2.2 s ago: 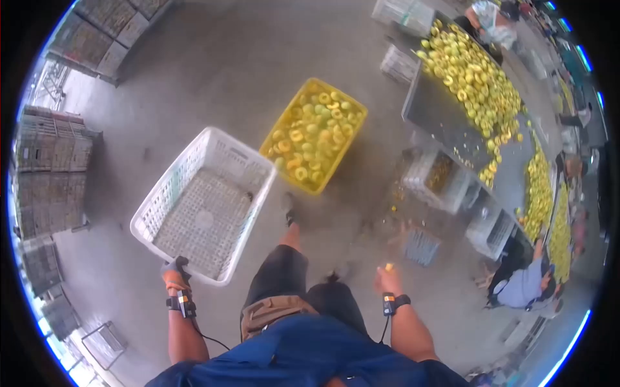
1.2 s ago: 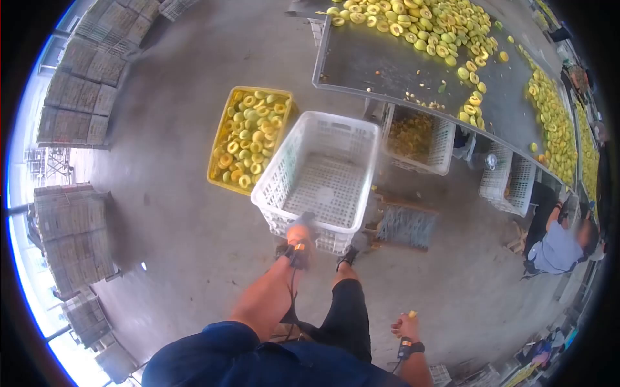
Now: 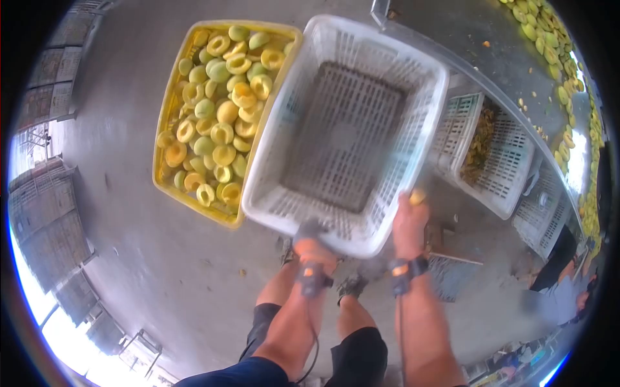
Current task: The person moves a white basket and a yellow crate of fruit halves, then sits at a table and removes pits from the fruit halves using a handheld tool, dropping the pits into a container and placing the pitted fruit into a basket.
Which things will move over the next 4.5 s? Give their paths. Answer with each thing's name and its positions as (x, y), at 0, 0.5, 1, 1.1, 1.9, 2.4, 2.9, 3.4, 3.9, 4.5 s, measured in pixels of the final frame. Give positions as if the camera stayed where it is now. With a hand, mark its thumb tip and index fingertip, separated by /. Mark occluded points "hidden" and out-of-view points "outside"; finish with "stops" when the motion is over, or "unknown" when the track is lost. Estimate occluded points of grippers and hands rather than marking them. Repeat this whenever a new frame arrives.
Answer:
white plastic basket: (345, 137) (340, 115) (343, 114) (342, 113) (342, 114) (340, 115) (343, 114) (340, 113) (341, 112) (350, 130)
yellow crate of fruit halves: (221, 118) (221, 118) (221, 118) (221, 118) (221, 118) (229, 122) (221, 115) (212, 109) stops
wooden-handled pitting tool: (418, 196) (420, 171) (426, 167) (426, 167) (425, 169) (427, 168) (428, 169) (426, 168) (427, 168) (427, 175)
left hand: (329, 228)/(329, 226) (295, 211)/(292, 204) (174, 140)/(175, 140) (172, 138)/(173, 142) (171, 175)/(166, 166) (200, 200)/(213, 196) (183, 193)/(200, 190) (180, 132)/(170, 129) (189, 119)/(178, 111) (192, 188)/(179, 178)
right hand: (401, 193)/(401, 196) (408, 169)/(410, 170) (411, 167)/(416, 169) (411, 167)/(416, 170) (410, 167)/(416, 170) (412, 167)/(417, 168) (413, 171)/(420, 169) (411, 167)/(419, 167) (412, 166)/(418, 168) (414, 173)/(419, 173)

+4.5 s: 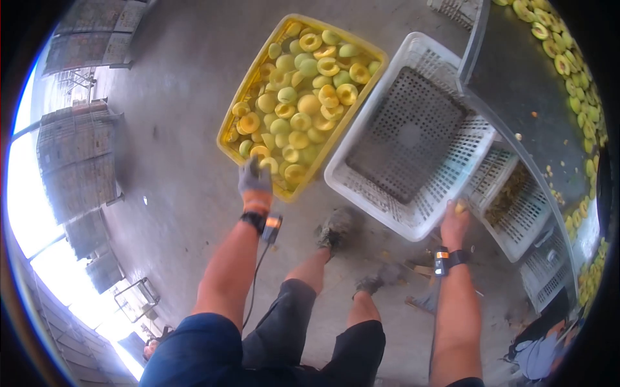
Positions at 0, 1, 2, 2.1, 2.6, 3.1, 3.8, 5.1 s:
wooden-handled pitting tool: (460, 206) outside hidden hidden hidden hidden hidden (575, 240)
bunch of fruit halves: hidden hidden hidden hidden hidden (585, 128) (584, 188) (575, 195)
left hand: (267, 167)/(256, 155) (308, 323)/(306, 313) (534, 301)/(529, 289) (559, 289)/(557, 276) unknown
right hand: (451, 202)/(454, 202) outside unknown

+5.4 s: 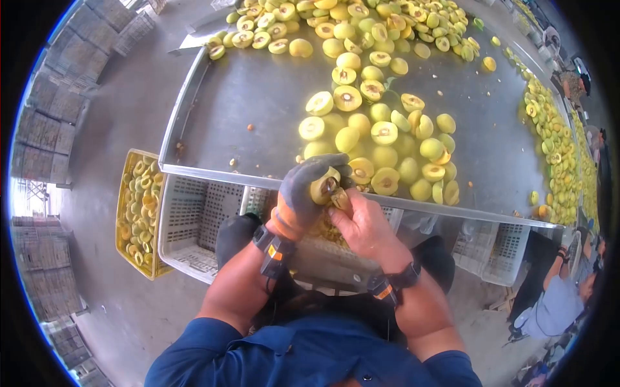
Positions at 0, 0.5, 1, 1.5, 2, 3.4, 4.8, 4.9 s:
wooden-handled pitting tool: (340, 199) (338, 202) (337, 212) (329, 240) (357, 242) (367, 215) (355, 207) (355, 208)
yellow-green fruit half: (325, 186) (331, 190) (333, 188) (335, 196) (229, 175) (204, 222) stops
yellow-green fruit half: hidden hidden hidden hidden (327, 170) (316, 150) (357, 192) (360, 199)
left hand: (335, 186)/(333, 168) (333, 183)/(340, 168) (340, 182)/(346, 172) (339, 201)/(346, 187) (224, 181)/(224, 172) (317, 157)/(313, 138) (340, 180)/(349, 159) (344, 183)/(355, 162)
right hand: (332, 210)/(339, 204) (332, 214)/(334, 200) (328, 225)/(324, 218) (323, 246)/(329, 257) (350, 259)/(353, 253) (372, 199)/(349, 216) (351, 206)/(337, 214) (352, 209)/(335, 217)

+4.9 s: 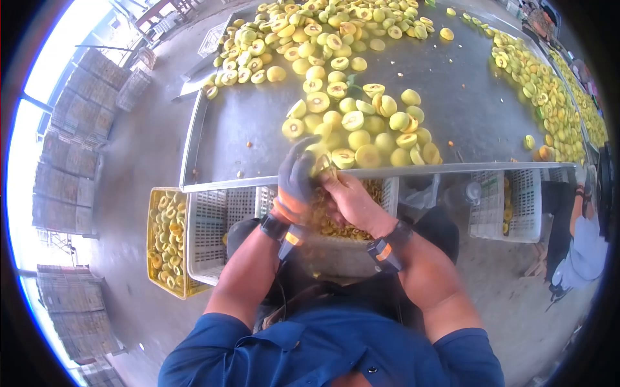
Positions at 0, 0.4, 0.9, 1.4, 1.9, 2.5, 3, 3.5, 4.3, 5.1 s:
wooden-handled pitting tool: (329, 176) (324, 184) (321, 196) (324, 219) (330, 195) (333, 171) (336, 178) (337, 181) (329, 187) (329, 210)
yellow-green fruit half: (318, 158) (314, 169) (317, 176) (247, 183) hidden hidden hidden hidden hidden hidden
yellow-green fruit half: hidden hidden hidden (328, 139) (328, 139) (320, 154) (324, 163) (324, 161) (322, 170) (297, 180)
left hand: (311, 155)/(318, 139) (308, 162)/(305, 146) (323, 174)/(318, 158) (236, 167)/(241, 165) (271, 132)/(262, 123) (324, 156)/(316, 142) (322, 170)/(320, 155) (324, 166)/(319, 149) (313, 157)/(319, 150) (288, 176)/(291, 161)
right hand: (325, 176)/(318, 189) (315, 187)/(311, 197) (312, 194)/(312, 208) (320, 216)/(325, 237) (324, 197)/(330, 213) (327, 177)/(336, 180) (329, 186)/(338, 186) (331, 181)/(331, 197) (324, 191)/(325, 194) (324, 210)/(330, 231)

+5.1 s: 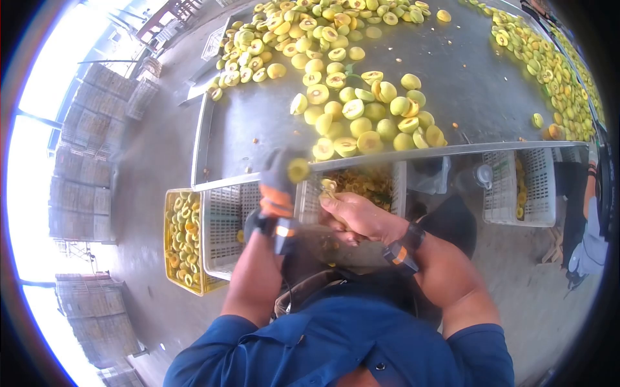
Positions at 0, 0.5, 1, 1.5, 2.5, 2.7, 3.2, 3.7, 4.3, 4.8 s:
wooden-handled pitting tool: (328, 196) (333, 186) (343, 162) (346, 165) (333, 194) (337, 202) (337, 183) (340, 168) (339, 172) (332, 189)
yellow-green fruit half: (324, 149) (324, 149) (323, 137) (332, 152) (307, 163) (251, 189) hidden hidden hidden hidden
yellow-green fruit half: hidden hidden hidden hidden (326, 148) (326, 148) (325, 146) (330, 149) (332, 158) (329, 170)
left hand: (290, 167)/(291, 152) (296, 137)/(289, 119) (324, 140)/(322, 120) (332, 156)/(330, 137) (306, 159)/(307, 144) (249, 178)/(247, 167) (321, 148)/(318, 130) (329, 154)/(322, 147) (331, 160)/(323, 154) (325, 168)/(324, 149)
right hand: (324, 197)/(331, 217) (326, 191)/(328, 201) (337, 168)/(342, 169) (343, 174)/(351, 169) (329, 198)/(337, 215) (334, 205)/(344, 220) (330, 187)/(338, 196) (335, 173)/(344, 176) (332, 176)/(330, 187) (325, 188)/(330, 208)

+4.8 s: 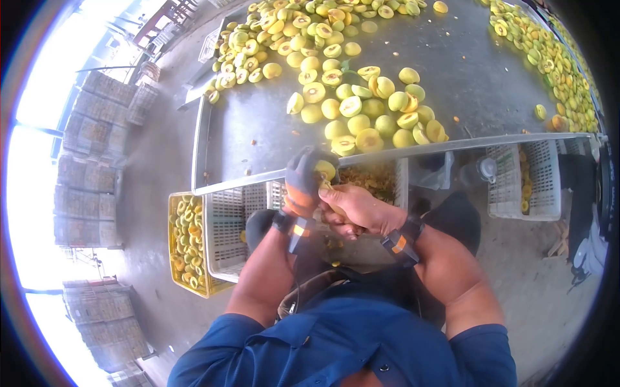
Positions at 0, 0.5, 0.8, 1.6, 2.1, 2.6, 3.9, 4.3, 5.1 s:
wooden-handled pitting tool: (328, 191) (337, 198) (336, 198) (337, 189) (325, 198) (333, 180) (333, 179) (330, 178) (328, 185)
yellow-green fruit half: (325, 171) (235, 193) hidden hidden hidden hidden hidden hidden hidden
yellow-green fruit half: (311, 113) (311, 113) (311, 113) (301, 141) (323, 177) (317, 168) (317, 169) stops
left hand: (322, 169)/(320, 150) (229, 179)/(228, 175) (238, 151)/(230, 143) (293, 146)/(294, 125) (320, 174)/(318, 154) (321, 169)/(317, 155) (316, 172)/(312, 156) (314, 165)/(313, 155) (309, 165)/(313, 151)
right hand: (321, 190)/(327, 210) (333, 203)/(344, 217) (334, 205)/(346, 209) (332, 197)/(342, 209) (320, 206)/(326, 211) (327, 188)/(330, 195) (325, 185)/(329, 186) (321, 180)/(323, 189) (321, 190)/(326, 194)

